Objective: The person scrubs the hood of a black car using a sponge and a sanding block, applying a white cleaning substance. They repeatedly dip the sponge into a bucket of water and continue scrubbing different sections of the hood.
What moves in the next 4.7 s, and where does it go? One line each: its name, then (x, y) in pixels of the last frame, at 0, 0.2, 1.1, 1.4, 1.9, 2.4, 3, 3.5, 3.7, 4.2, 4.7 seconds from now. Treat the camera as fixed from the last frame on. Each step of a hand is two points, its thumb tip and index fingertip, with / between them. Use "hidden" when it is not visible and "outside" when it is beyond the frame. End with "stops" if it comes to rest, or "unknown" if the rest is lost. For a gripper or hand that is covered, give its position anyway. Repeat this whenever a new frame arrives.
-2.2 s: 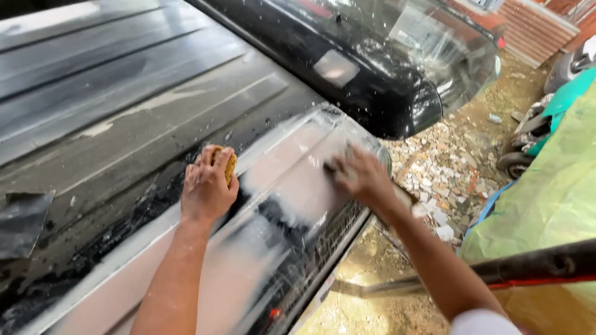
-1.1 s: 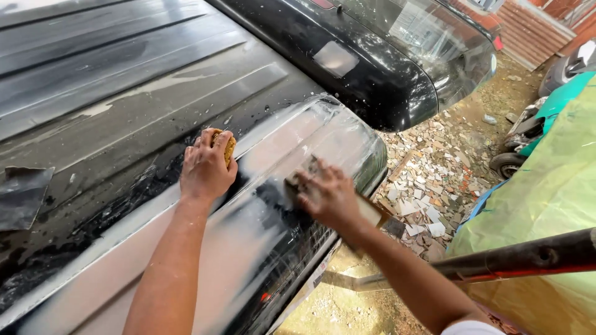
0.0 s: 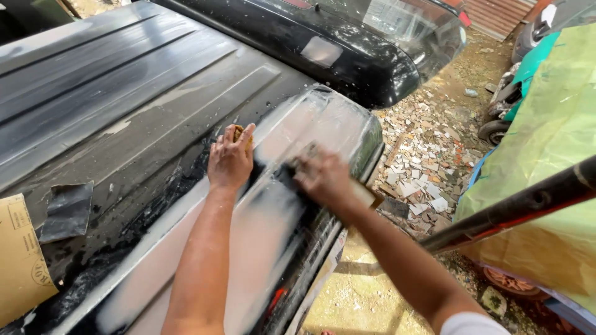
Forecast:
yellow sponge: (239, 135) (245, 138) (359, 281) (367, 234) (381, 160) (328, 118) (394, 130) (385, 152) stops
sanding block with sandpaper: (333, 181) (346, 215) (374, 240) (370, 257) (236, 242) (281, 204) (269, 221) (290, 194) (322, 135) (316, 149) (308, 165)
left hand: (250, 146)/(252, 129) (249, 148)/(258, 137) (364, 242)/(359, 240) (367, 248)/(360, 246) (255, 252)/(228, 234) (314, 208)/(281, 187) (300, 232)/(285, 199) (319, 201)/(305, 175) (350, 142)/(338, 120) (343, 157)/(333, 135) (331, 167)/(321, 145)
right hand: (298, 172)/(301, 155) (300, 202)/(301, 183) (393, 234)/(370, 232) (401, 253)/(384, 242) (372, 154)/(362, 139) (313, 115)/(315, 121) (387, 124)/(387, 121) (380, 149)/(386, 150) stops

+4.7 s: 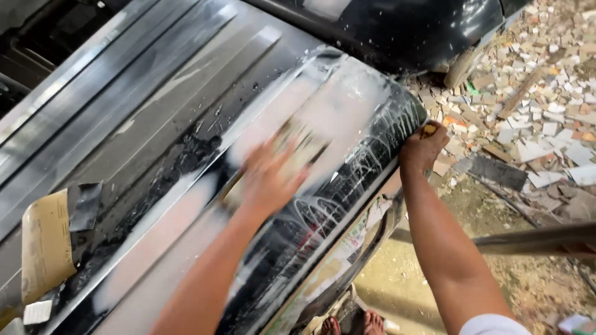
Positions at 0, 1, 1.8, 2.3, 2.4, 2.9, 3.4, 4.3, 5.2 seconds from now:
sanding block with sandpaper: (275, 169) (254, 188) (333, 104) (334, 111) (292, 154) (278, 167) (283, 182) (276, 179) (249, 205)
left hand: (308, 171)/(295, 142) (289, 193)/(276, 163) (367, 113)/(357, 84) (369, 117)/(360, 89) (322, 159)/(315, 130) (310, 174)/(300, 141) (316, 188)/(303, 157) (311, 177)/(295, 148) (281, 205)/(266, 174)

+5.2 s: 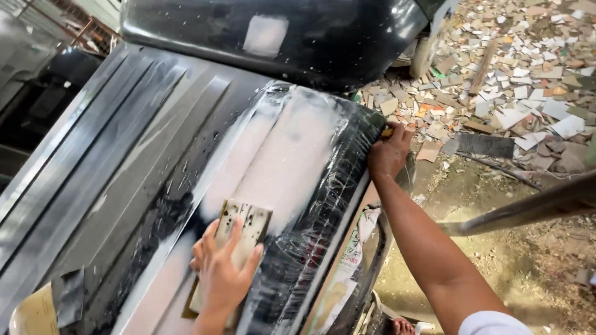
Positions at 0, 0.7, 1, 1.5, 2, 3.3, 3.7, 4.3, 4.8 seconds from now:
sanding block with sandpaper: (228, 261) (323, 156) (301, 208) (317, 162) (308, 147) (303, 133) (283, 166) (291, 135) (242, 234)
left hand: (261, 251)/(240, 223) (361, 164)/(349, 129) (337, 209)/(330, 174) (352, 162)/(341, 131) (344, 142)/(325, 115) (344, 124)/(315, 99) (320, 157)/(303, 131) (328, 125)/(310, 100) (361, 143)/(326, 121)

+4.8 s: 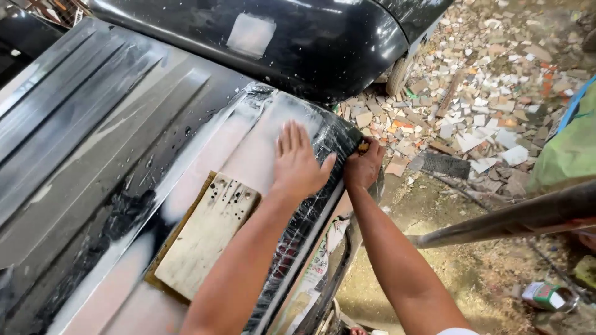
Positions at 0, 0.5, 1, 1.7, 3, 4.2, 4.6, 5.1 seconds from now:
sanding block with sandpaper: (205, 235) (205, 235) (205, 235) (205, 235) (275, 133) (281, 152) (280, 138) (283, 150)
left hand: (335, 155)/(303, 129) (323, 146)/(286, 119) (336, 131)/(296, 102) (308, 192)/(265, 144) (312, 116)/(286, 96) (321, 138)/(297, 116) (317, 127)/(292, 103) (323, 144)/(307, 114)

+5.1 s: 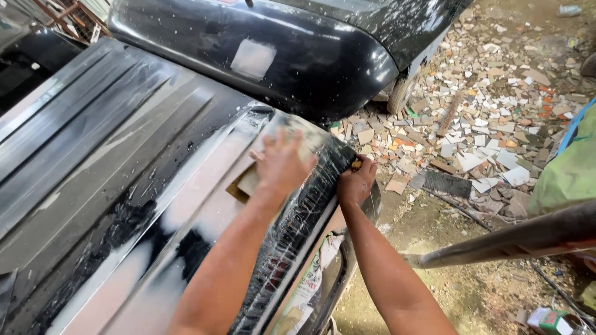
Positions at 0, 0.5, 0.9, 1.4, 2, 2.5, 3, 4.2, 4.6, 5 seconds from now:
sanding block with sandpaper: (277, 166) (291, 178) (241, 209) (220, 225) (242, 184) (249, 174) (260, 159) (241, 192) (164, 288) (180, 273)
left hand: (314, 161)/(300, 133) (330, 185)/(315, 152) (279, 200)/(262, 172) (257, 213)/(239, 187) (279, 176)/(263, 147) (287, 164)/(269, 139) (293, 153)/(278, 130) (279, 180)/(263, 155) (204, 283)/(190, 251) (220, 266)/(204, 243)

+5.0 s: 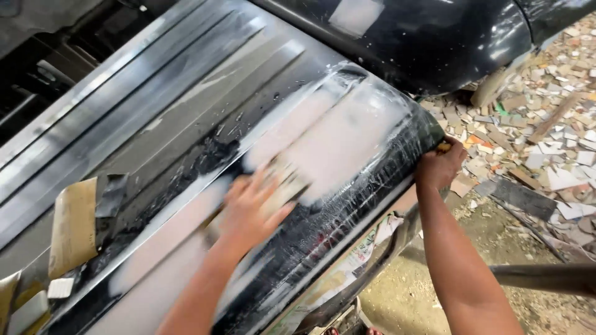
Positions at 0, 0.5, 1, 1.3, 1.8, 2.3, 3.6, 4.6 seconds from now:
sanding block with sandpaper: (256, 205) (260, 198) (232, 218) (237, 208) (214, 187) (293, 112) (282, 121) (159, 232)
left hand: (291, 209)/(280, 184) (296, 199)/(283, 164) (268, 225)/(260, 189) (273, 220)/(265, 187) (252, 189)/(249, 162) (325, 124)/(334, 96) (317, 128)/(323, 103) (201, 232)/(198, 215)

